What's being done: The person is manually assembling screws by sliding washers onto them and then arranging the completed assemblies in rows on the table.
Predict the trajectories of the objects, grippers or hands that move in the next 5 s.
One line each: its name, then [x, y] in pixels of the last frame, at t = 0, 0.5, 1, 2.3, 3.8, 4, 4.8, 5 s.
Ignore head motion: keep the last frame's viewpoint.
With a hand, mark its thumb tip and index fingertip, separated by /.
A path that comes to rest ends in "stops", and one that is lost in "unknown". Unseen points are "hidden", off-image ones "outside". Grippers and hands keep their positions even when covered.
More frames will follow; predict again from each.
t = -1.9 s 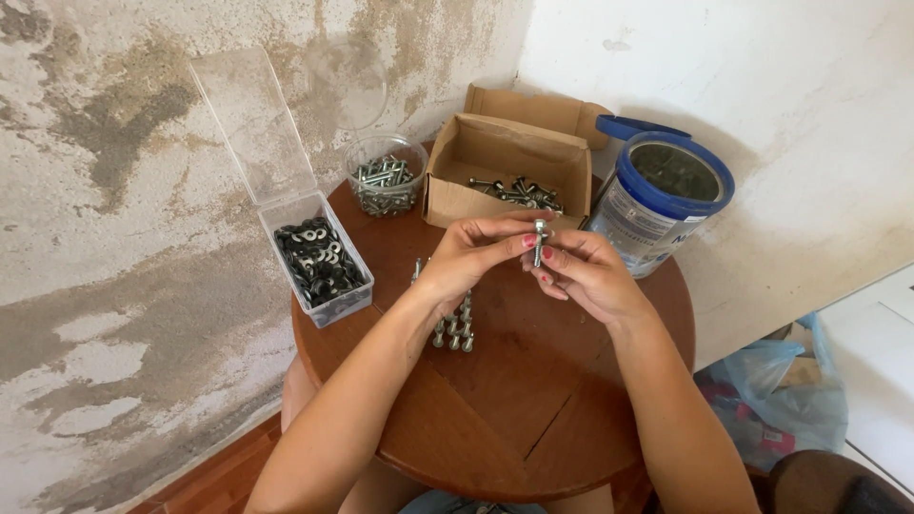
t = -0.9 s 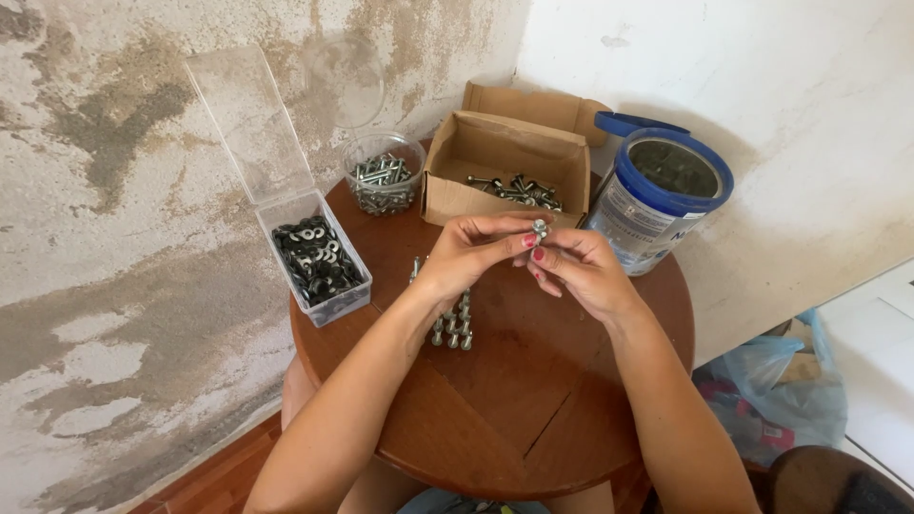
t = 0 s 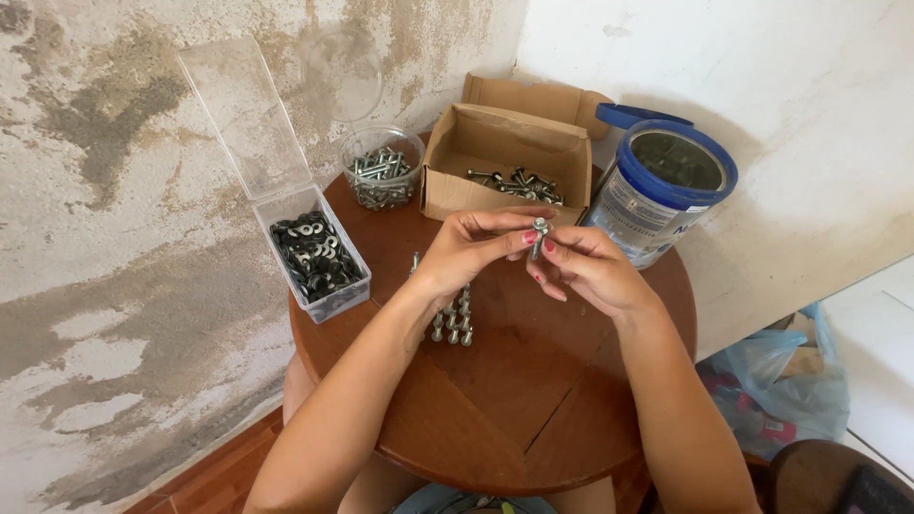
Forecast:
right hand: [539, 239]/[524, 253] [533, 247]/[529, 249] [536, 249]/[529, 247] [535, 247]/[521, 239] [521, 262]/[536, 253] stops

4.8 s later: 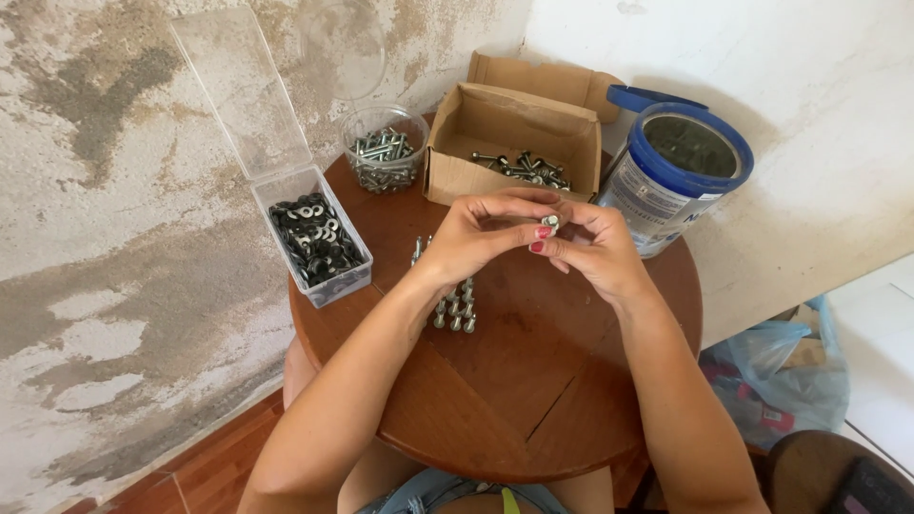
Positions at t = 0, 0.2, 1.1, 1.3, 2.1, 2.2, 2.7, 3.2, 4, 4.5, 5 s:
silver hex-head screw with washer: [547, 228] [548, 229] [547, 224] [547, 226] [541, 226] [541, 226] [541, 222] [542, 221] [540, 222] [539, 204] [569, 181]
left hand: [553, 233]/[556, 209] [555, 235]/[556, 209] [550, 230]/[551, 205] [554, 231]/[556, 206] [544, 223]/[546, 200] [544, 223]/[546, 200] [541, 222]/[544, 201] [541, 222]/[543, 201] [540, 219]/[541, 196] [537, 207]/[535, 182] [478, 230]/[473, 220]
right hand: [532, 244]/[544, 238] [530, 248]/[546, 238] [534, 239]/[540, 235] [531, 244]/[545, 240] [543, 235]/[534, 226] [542, 233]/[535, 224] [540, 234]/[530, 218] [536, 237]/[533, 225] [540, 235]/[531, 225] [544, 223]/[535, 216] [578, 183]/[570, 196]

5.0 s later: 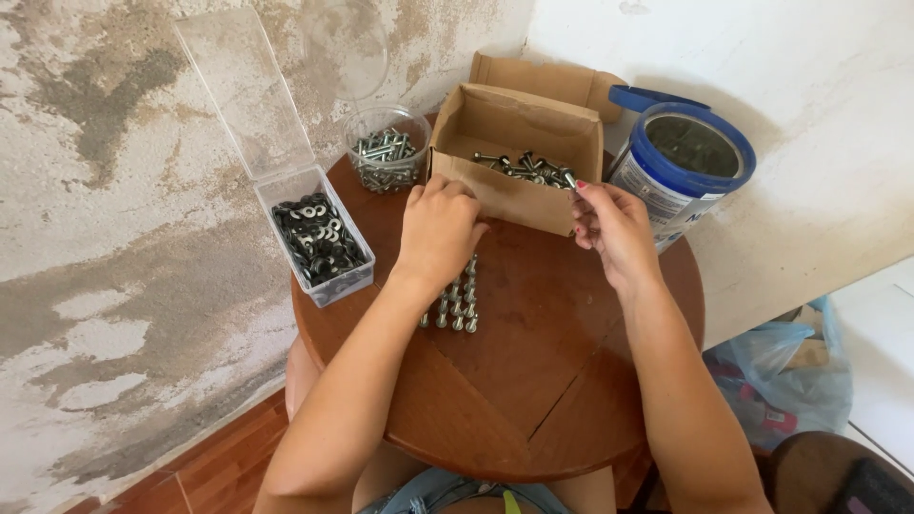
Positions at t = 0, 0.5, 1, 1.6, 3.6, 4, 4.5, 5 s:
silver hex-head screw: hidden hidden [519, 205] [526, 201] [451, 217] [386, 191] [407, 192] [490, 191]
small black and metal washer: hidden hidden hidden hidden [326, 201] [335, 169] [388, 191] [475, 191]
left hand: [478, 229]/[474, 219] [469, 240]/[465, 232] [512, 197]/[513, 192] [434, 176]/[435, 168] [317, 209]/[313, 195] [327, 180]/[331, 159] [390, 204]/[388, 185] [482, 205]/[477, 182]
right hand: [578, 182]/[570, 195] [576, 183]/[572, 164] [531, 217]/[526, 193] [540, 218]/[535, 208] [463, 221]/[457, 217] [406, 202]/[402, 191] [424, 197]/[417, 182] [505, 198]/[502, 183]

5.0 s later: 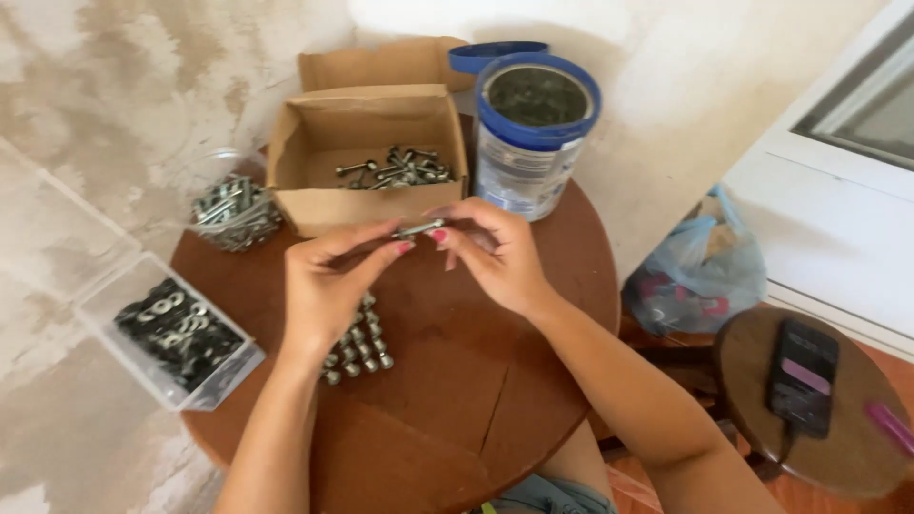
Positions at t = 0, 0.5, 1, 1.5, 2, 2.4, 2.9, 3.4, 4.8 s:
silver hex-head screw: [420, 228] [473, 233] [464, 228] [463, 233] [472, 242] [474, 240] [466, 229] [471, 240] [472, 241]
small black and metal washer: [401, 234] [457, 235] [447, 229] [448, 234] [453, 245] [457, 242] [451, 233] [457, 246] [462, 246]
left hand: [414, 247]/[401, 224] [464, 249]/[461, 226] [452, 242]/[452, 220] [453, 245]/[453, 225] [459, 255]/[463, 238] [465, 254]/[463, 233] [458, 243]/[452, 221] [465, 255]/[466, 233] [467, 256]/[465, 234]
right hand: [440, 231]/[433, 214] [497, 219]/[487, 235] [485, 229]/[482, 210] [488, 229]/[480, 228] [492, 216]/[506, 268] [498, 208]/[503, 261] [485, 233]/[487, 217] [495, 218]/[491, 251] [497, 216]/[497, 259]

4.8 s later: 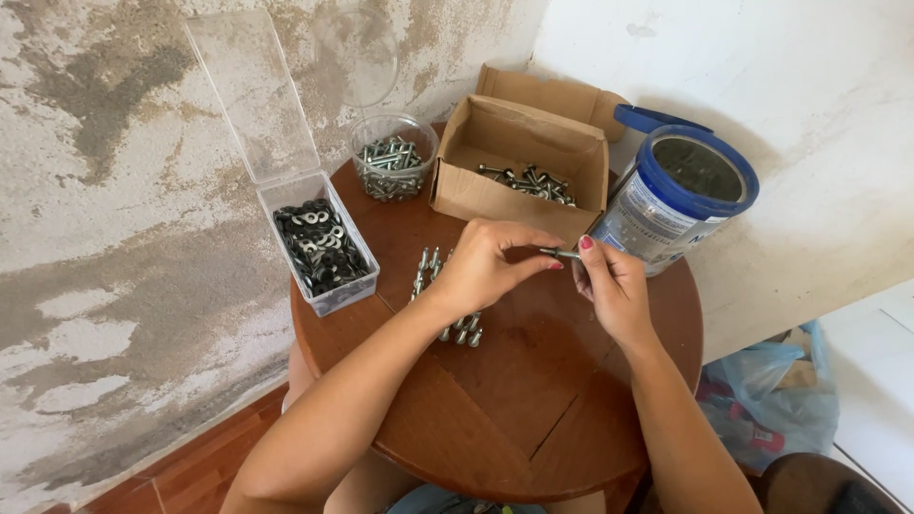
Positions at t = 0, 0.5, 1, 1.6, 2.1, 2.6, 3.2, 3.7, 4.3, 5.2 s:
right hand: [586, 238]/[571, 277] [566, 253]/[571, 237] [575, 249]/[571, 245] [586, 242]/[570, 253] [568, 250]/[571, 239] [580, 241]/[566, 273] [568, 255]/[571, 239] [581, 247]/[567, 255] [564, 249]/[564, 236] [562, 250]/[563, 241]

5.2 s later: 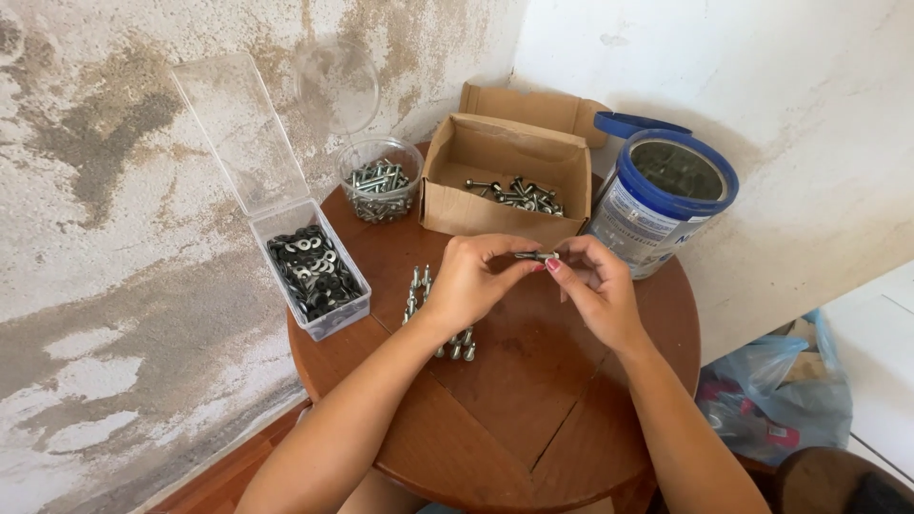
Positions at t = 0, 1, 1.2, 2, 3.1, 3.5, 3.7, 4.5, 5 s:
left hand: [538, 267]/[540, 247] [540, 267]/[543, 247] [544, 273]/[546, 254] [540, 266]/[542, 248] [546, 271]/[549, 254] [544, 273]/[551, 257] [546, 279]/[554, 263] [547, 278]/[552, 261] [542, 273]/[549, 257]
right hand: [550, 259]/[551, 251] [555, 261]/[550, 253] [562, 256]/[550, 264] [552, 262]/[548, 253] [561, 252]/[548, 264] [559, 256]/[545, 274] [559, 253]/[551, 289] [556, 255]/[547, 287] [550, 265]/[544, 266]

